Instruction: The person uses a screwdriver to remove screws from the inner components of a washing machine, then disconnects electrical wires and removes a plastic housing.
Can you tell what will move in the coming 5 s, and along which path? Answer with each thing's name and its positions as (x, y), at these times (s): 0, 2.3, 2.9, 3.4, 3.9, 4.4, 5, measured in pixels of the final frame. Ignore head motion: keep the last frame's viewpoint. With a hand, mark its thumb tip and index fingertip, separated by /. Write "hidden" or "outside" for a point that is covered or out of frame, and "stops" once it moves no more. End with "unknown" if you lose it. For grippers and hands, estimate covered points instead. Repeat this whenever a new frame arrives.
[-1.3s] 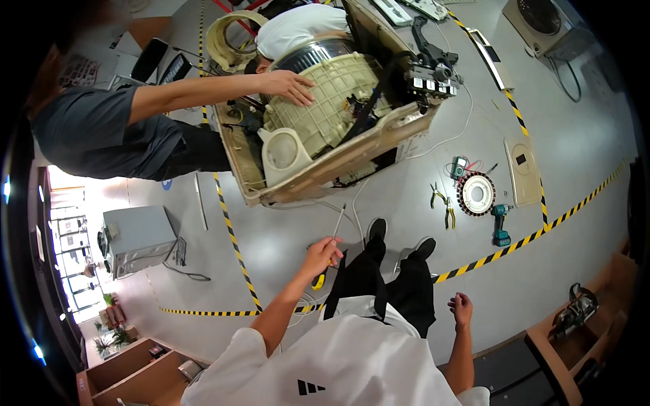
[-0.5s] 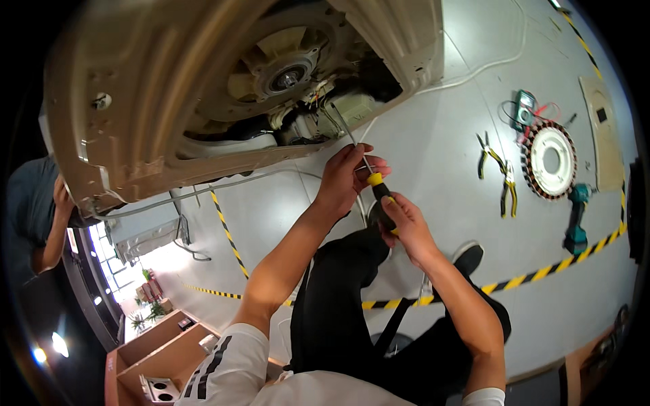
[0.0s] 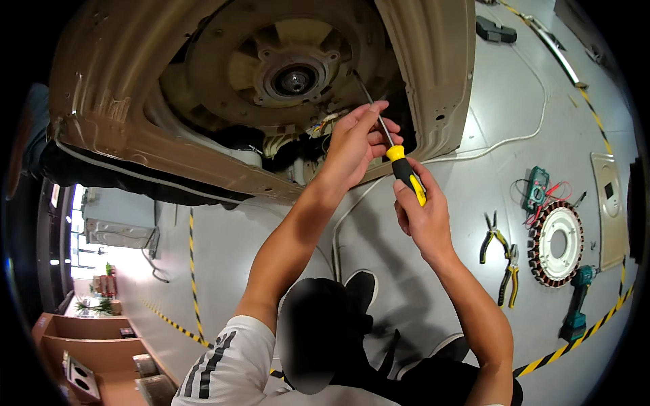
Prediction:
yellow and black screwdriver: (396, 154) (424, 110) (419, 109) (409, 116) (424, 114) (425, 119) (425, 114)
left hand: (374, 107)/(386, 106) (415, 83)/(426, 99) (412, 81)/(427, 98) (410, 88)/(424, 103) (419, 89)/(433, 100) stops
right hand: (399, 183)/(402, 166) (432, 143)/(437, 126) (436, 141)/(423, 147) (447, 141)/(421, 153) (452, 136)/(427, 143) (461, 142)/(429, 144) (439, 146)/(422, 149)

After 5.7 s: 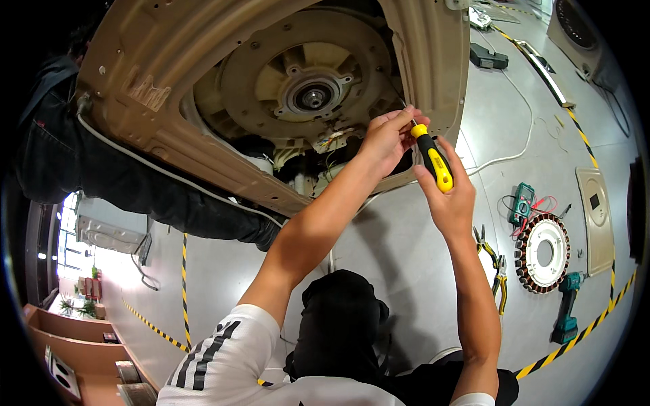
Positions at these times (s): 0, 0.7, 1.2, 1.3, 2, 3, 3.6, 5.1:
yellow and black screwdriver: (419, 132) (415, 137) (424, 136) (423, 135) (422, 133) (413, 144) (413, 172) (311, 118)
left hand: (409, 106)/(418, 114) (411, 110)/(421, 115) (414, 113)/(421, 116) (413, 113)/(419, 116) (411, 107)/(416, 109) (399, 108)/(400, 113) (350, 90)/(367, 94) (272, 69)/(294, 77)
right hand: (427, 164)/(436, 148) (426, 163)/(426, 155) (420, 168)/(432, 146) (426, 166)/(443, 141) (443, 152)/(425, 155) (419, 159)/(413, 153) (413, 193)/(416, 173) (321, 156)/(316, 121)

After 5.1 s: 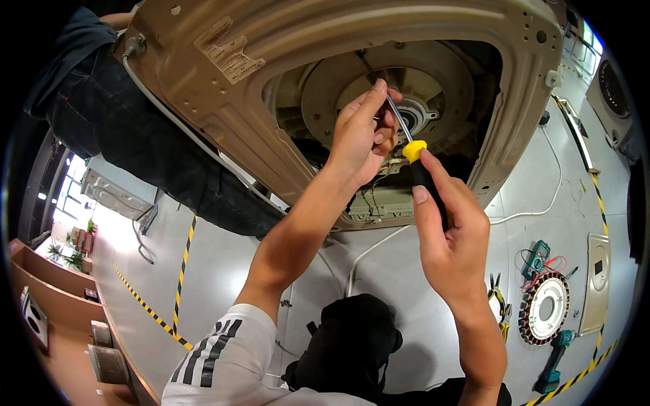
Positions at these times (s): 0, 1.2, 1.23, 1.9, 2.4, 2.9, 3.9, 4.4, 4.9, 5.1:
yellow and black screwdriver: (414, 151) (420, 131) (419, 129) (438, 138) (428, 130) (432, 134) (435, 133) (424, 141) (427, 138) (429, 141)
left hand: (378, 83)/(396, 99) (378, 65)/(406, 86) (378, 63)/(405, 84) (386, 66)/(413, 91) (381, 67)/(410, 85) (388, 66)/(417, 77) (392, 71)/(415, 79) (386, 75)/(408, 84) (382, 74)/(408, 82) (390, 79)/(415, 95)
right hand: (423, 197)/(426, 160) (425, 207)/(440, 130) (417, 204)/(439, 123) (495, 190)/(457, 178) (447, 196)/(445, 172) (434, 219)/(470, 157) (455, 207)/(468, 153) (475, 193)/(454, 173) (470, 197)/(447, 178) (444, 218)/(464, 155)

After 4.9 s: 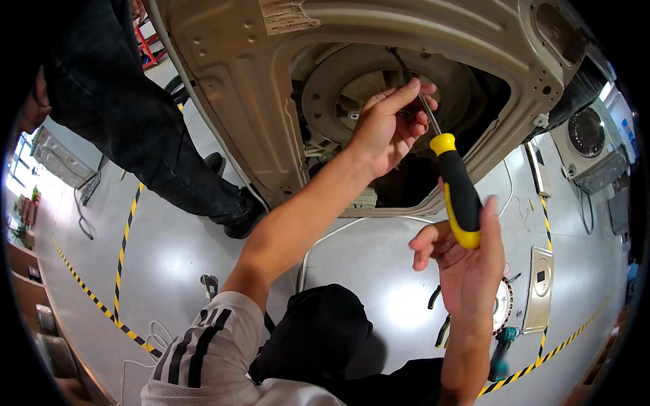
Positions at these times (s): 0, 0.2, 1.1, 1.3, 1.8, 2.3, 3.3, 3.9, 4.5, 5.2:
yellow and black screwdriver: (443, 144) (445, 147) (435, 160) (430, 168) (419, 217) (379, 225) (332, 197) (326, 192) stops
left hand: (412, 76)/(428, 90) (419, 83)/(432, 103) (409, 81)/(419, 89) (404, 83)/(419, 93) (365, 94)/(391, 103) (323, 172)/(336, 164) (319, 155)/(332, 162) (317, 152)/(332, 160) (317, 155)/(329, 163) (317, 155)/(331, 170)
right hand: (484, 200)/(451, 181) (447, 215)/(482, 166) (431, 205)/(468, 169) (433, 200)/(442, 174) (421, 248)/(427, 223) (387, 249)/(388, 229) (337, 215)/(334, 202) (350, 219)/(321, 218) (346, 209)/(312, 213) (348, 221)/(318, 218)

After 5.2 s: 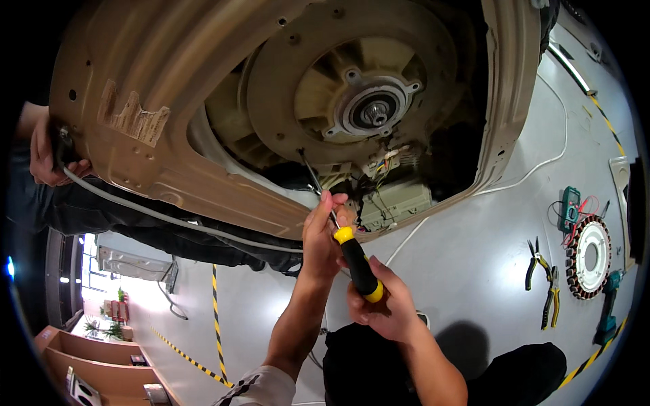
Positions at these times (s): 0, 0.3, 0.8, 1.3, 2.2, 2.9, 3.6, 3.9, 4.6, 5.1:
yellow and black screwdriver: (344, 235) (340, 235) (342, 236) (332, 238) (355, 225) (353, 231) (353, 230) (354, 229) (363, 226) (363, 226)
left hand: (321, 194)/(344, 201) (319, 193)/(337, 200) (318, 194)/(336, 201) (312, 198)/(337, 203) (329, 188)/(350, 195) (327, 197)/(347, 198) (329, 198)/(348, 197) (331, 197)/(350, 196) (337, 200)/(354, 202) (336, 200)/(351, 201)
right hand: (378, 257)/(347, 263) (348, 278)/(362, 254) (346, 288)/(362, 250) (344, 291)/(358, 263) (377, 269)/(364, 262) (361, 282)/(377, 248) (368, 279)/(377, 241) (374, 282)/(376, 242) (379, 268)/(391, 235) (378, 266)/(385, 231)

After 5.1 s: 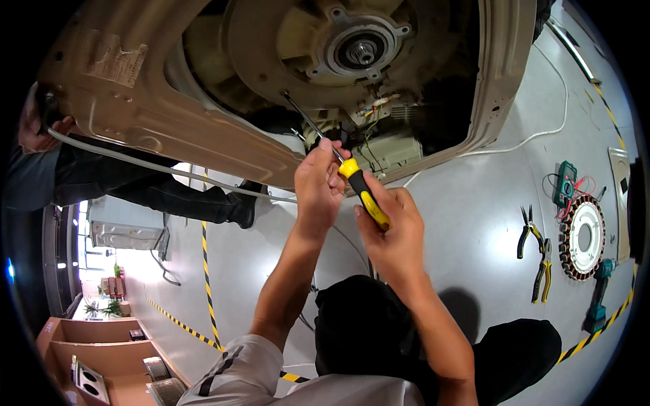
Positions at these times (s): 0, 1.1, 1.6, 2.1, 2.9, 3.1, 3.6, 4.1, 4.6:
yellow and black screwdriver: (348, 168) (359, 177) (416, 201) (438, 219) (417, 163) (410, 165) (405, 168) stops
small metal screw: (285, 93) (288, 96) (324, 114) (362, 141) hidden hidden hidden hidden hidden
left hand: (321, 143)/(337, 145) (318, 132)/(336, 122) (299, 98)/(334, 93) (346, 123)/(368, 130) (385, 128)/(401, 136) (386, 127)/(400, 137) (384, 131)/(394, 140) (382, 130)/(393, 140) (380, 125)/(393, 135)
right hand: (364, 211)/(371, 174) (376, 201)/(374, 182) (441, 223)/(430, 205) (458, 238)/(449, 224) (432, 183)/(428, 174) (423, 184)/(421, 175) (414, 188)/(413, 178) (412, 193)/(416, 179) (405, 195)/(416, 170)

